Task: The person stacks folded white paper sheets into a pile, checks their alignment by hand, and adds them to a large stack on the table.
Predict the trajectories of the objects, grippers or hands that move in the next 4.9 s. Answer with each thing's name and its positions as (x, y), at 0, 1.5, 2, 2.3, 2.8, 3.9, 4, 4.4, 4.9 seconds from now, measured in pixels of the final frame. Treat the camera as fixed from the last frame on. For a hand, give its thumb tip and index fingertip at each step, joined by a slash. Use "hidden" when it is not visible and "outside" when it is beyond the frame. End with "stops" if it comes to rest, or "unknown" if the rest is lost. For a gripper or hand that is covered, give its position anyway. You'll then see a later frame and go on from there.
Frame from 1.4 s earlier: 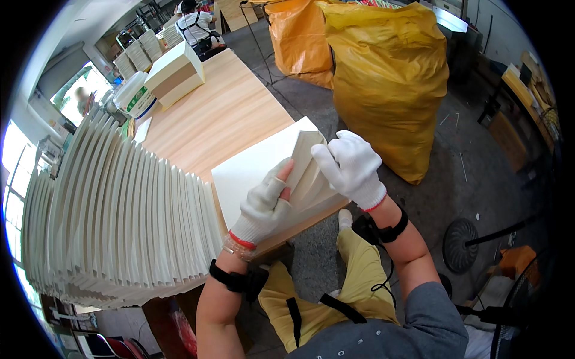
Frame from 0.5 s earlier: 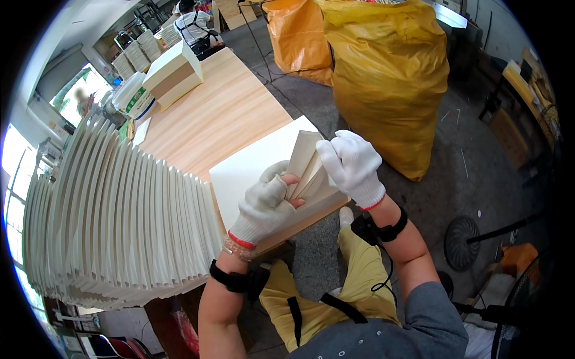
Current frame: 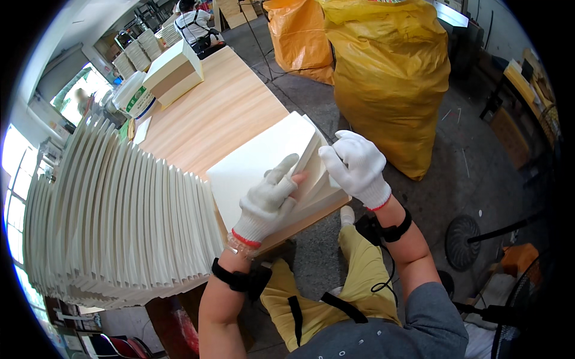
bundle of white paper sheets: (263, 168) (263, 166) (264, 166) (264, 167) (267, 165) (59, 158) (54, 161) (70, 177) (61, 194)
left hand: (290, 190)/(300, 178) (292, 191)/(305, 175) (296, 193)/(304, 173) (296, 195)/(304, 177) (300, 194)/(293, 157) (28, 260)/(31, 242) (27, 244)/(32, 233) (46, 276)/(40, 259) (239, 187)/(217, 174)
right hand: (327, 155)/(325, 146) (322, 152)/(334, 163) (323, 154)/(333, 164) (323, 152)/(330, 163) (321, 133)/(317, 152) (332, 137)/(322, 147) (332, 139)/(323, 147) (337, 142)/(328, 148) (336, 173)/(339, 172)

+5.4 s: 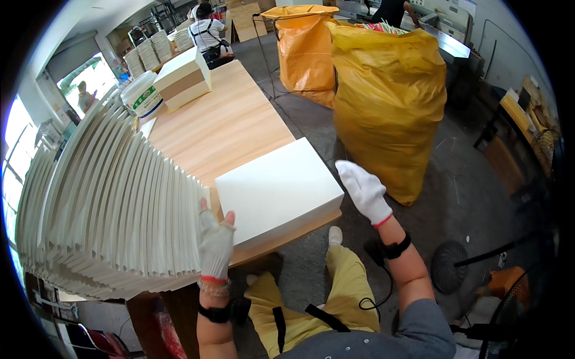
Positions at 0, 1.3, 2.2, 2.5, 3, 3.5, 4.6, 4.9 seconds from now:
bundle of white paper sheets: (278, 188) (275, 183) (270, 184) (270, 184) (270, 184) (270, 184) stops
left hand: (230, 215)/(202, 202) (291, 210)/(290, 205) (293, 210)/(292, 190) (292, 207)/(290, 191) (291, 207)/(294, 192) (295, 210)/(292, 197) (292, 199)/(298, 187) (294, 205)/(299, 189)
right hand: (341, 171)/(337, 164) (326, 180)/(337, 186) (316, 172)/(314, 161) (317, 171)/(317, 160) (317, 171)/(317, 165) (320, 172)/(316, 163) (319, 171)/(328, 179) (319, 168)/(327, 179)

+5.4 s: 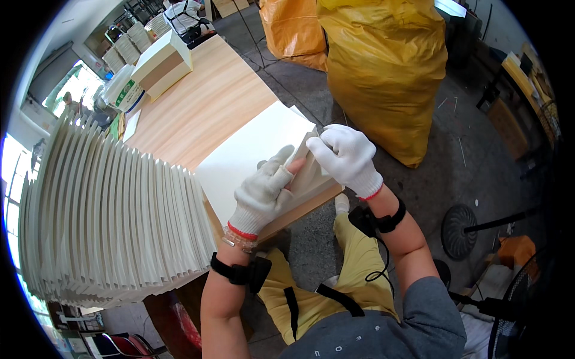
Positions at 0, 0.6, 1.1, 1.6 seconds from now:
left hand: (285, 182)/(298, 166) (287, 180)/(297, 165) (300, 187)/(298, 169) (298, 189)/(285, 140)
right hand: (310, 141)/(327, 154) (311, 143)/(326, 154) (314, 141)/(322, 151) (321, 105)/(312, 142)

